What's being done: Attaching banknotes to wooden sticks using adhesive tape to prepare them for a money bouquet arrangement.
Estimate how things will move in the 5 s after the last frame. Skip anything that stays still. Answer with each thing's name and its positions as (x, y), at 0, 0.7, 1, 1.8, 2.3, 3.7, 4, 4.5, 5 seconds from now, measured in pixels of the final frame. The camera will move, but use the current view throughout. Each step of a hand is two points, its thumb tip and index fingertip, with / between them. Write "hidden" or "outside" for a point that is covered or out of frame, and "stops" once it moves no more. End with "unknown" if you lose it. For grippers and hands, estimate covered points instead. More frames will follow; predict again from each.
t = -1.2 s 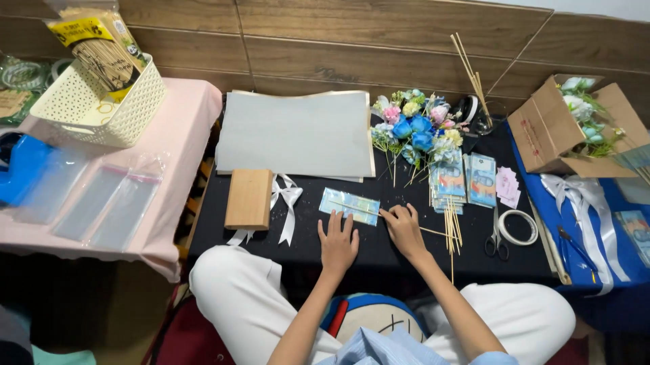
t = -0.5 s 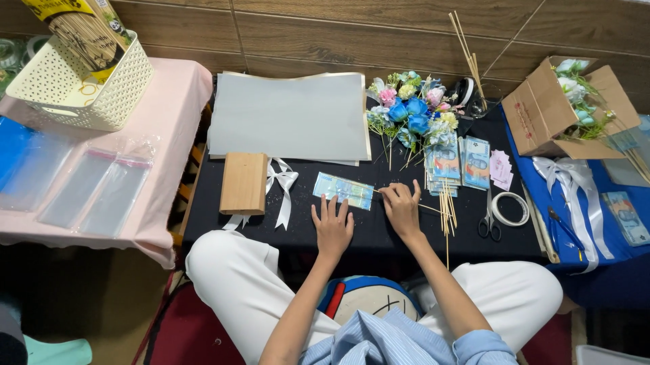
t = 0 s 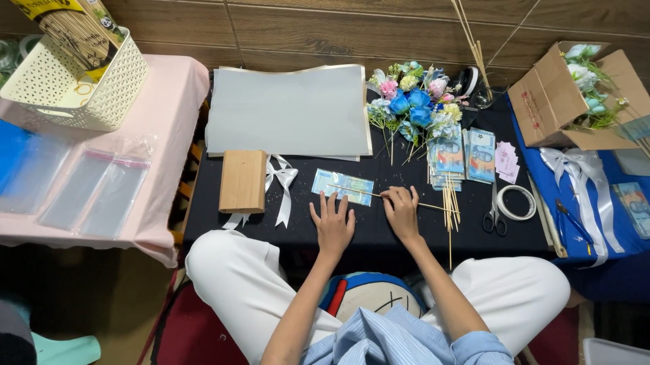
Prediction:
left hand: (351, 211)/(346, 198) (349, 208)/(343, 196) (349, 208)/(343, 196) (349, 209)/(344, 197) (352, 210)/(349, 199) (360, 209)/(357, 190) stops
right hand: (385, 198)/(381, 196) (383, 199)/(382, 197) (384, 199)/(382, 199) (383, 197)/(381, 198) (383, 199)/(381, 198) (384, 198)/(381, 198) (384, 198)/(381, 197) (472, 133)/(470, 128) (473, 101)/(470, 106)

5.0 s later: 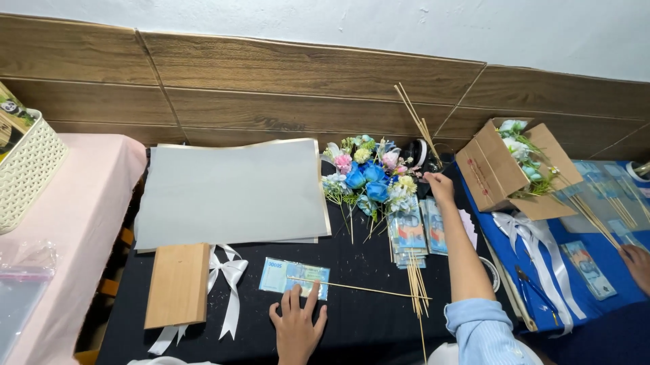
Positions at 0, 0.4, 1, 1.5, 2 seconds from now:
right hand: (425, 174)/(423, 179) (425, 172)/(427, 176) (425, 180)/(426, 184) (423, 185)/(423, 184) (430, 190)/(427, 191)

